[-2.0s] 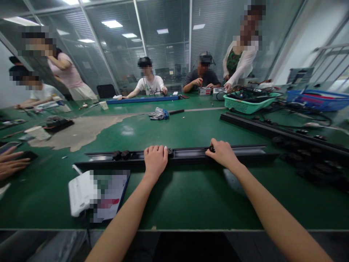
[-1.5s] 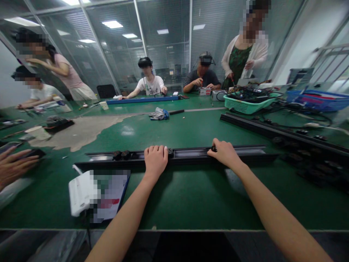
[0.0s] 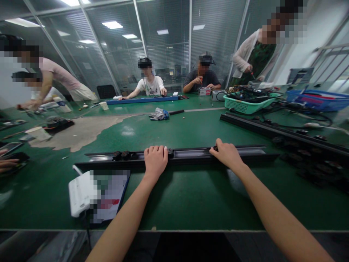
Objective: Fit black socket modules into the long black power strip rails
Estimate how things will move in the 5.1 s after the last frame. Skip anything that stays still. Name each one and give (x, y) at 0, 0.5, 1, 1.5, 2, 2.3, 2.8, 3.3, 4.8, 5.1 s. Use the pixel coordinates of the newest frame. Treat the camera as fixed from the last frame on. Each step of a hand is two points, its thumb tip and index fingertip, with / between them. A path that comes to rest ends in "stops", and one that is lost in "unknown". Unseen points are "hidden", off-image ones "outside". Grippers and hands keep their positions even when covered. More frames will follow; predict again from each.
black socket module: (216, 148) (216, 149) (219, 149) (219, 149) (220, 148) (221, 148) (223, 148) (225, 147) (228, 147) (229, 147)
right hand: (212, 148)/(217, 147) (213, 148)/(218, 147) (215, 148)/(220, 147) (215, 148)/(220, 146) (215, 148)/(220, 147) (215, 148)/(220, 148) (218, 148)/(223, 147) (219, 148)/(224, 147) (222, 148)/(228, 147) (222, 148)/(228, 147)

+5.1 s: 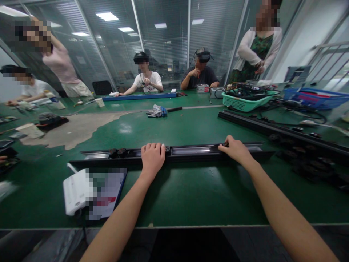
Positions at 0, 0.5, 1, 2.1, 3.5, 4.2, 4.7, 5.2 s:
black socket module: (226, 144) (226, 144) (226, 144) (229, 144) (232, 144) (234, 144) (235, 144) (239, 146)
right hand: (219, 145)/(225, 145) (220, 146)/(225, 145) (220, 146)/(225, 145) (223, 143)/(229, 144) (227, 143)/(234, 143) (229, 142)/(236, 143) (229, 146)/(234, 145) (231, 146)/(235, 145)

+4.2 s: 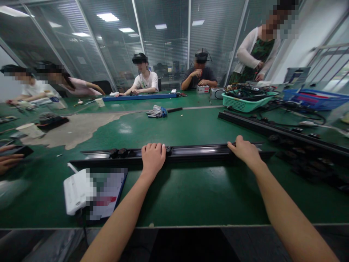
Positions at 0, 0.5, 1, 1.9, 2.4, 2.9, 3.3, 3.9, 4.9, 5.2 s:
black socket module: (234, 145) (235, 145) (238, 146) (242, 146) (244, 146) (248, 145) (250, 146) (256, 145) (277, 144) (287, 145)
right hand: (229, 143)/(236, 143) (229, 147)/(234, 145) (230, 146)/(235, 146) (235, 145)/(239, 145) (237, 145)/(242, 145) (240, 145)/(246, 145) (243, 145)/(249, 145) (248, 144)/(255, 145) (268, 143)/(275, 144) (277, 143)/(285, 144)

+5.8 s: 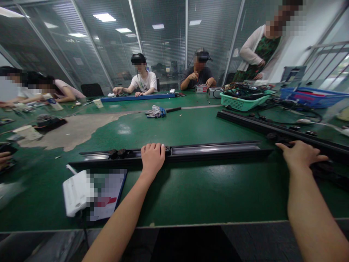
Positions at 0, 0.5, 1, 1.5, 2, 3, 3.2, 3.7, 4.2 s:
right hand: (280, 143)/(290, 145) (237, 135)/(237, 134) (170, 159)/(167, 149) (165, 153)/(165, 149) (166, 153)/(166, 150) (170, 153)/(169, 149) (170, 153)/(171, 148) stops

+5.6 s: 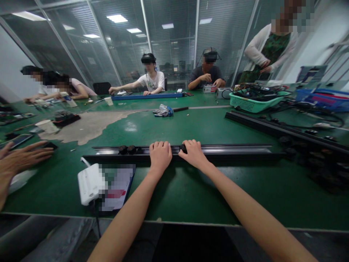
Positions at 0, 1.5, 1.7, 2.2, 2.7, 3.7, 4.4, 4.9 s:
black socket module: (183, 148) (186, 148) (187, 148) (188, 147) (190, 148) (191, 148) stops
right hand: (181, 150)/(183, 148) (182, 150)/(185, 148) (184, 150)/(187, 148) (185, 151)/(187, 147) (187, 150)/(189, 147) stops

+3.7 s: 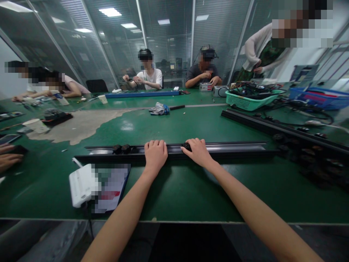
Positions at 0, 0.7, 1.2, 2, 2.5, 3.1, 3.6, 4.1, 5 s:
black socket module: (187, 146) (188, 147) (188, 147) (190, 147) (191, 146) (192, 146) (193, 146) stops
right hand: (182, 148)/(186, 146) (183, 147)/(186, 147) (184, 147)/(187, 146) (186, 147)/(189, 147) (186, 147)/(190, 147) (187, 147)/(190, 146) (188, 147)/(191, 146) stops

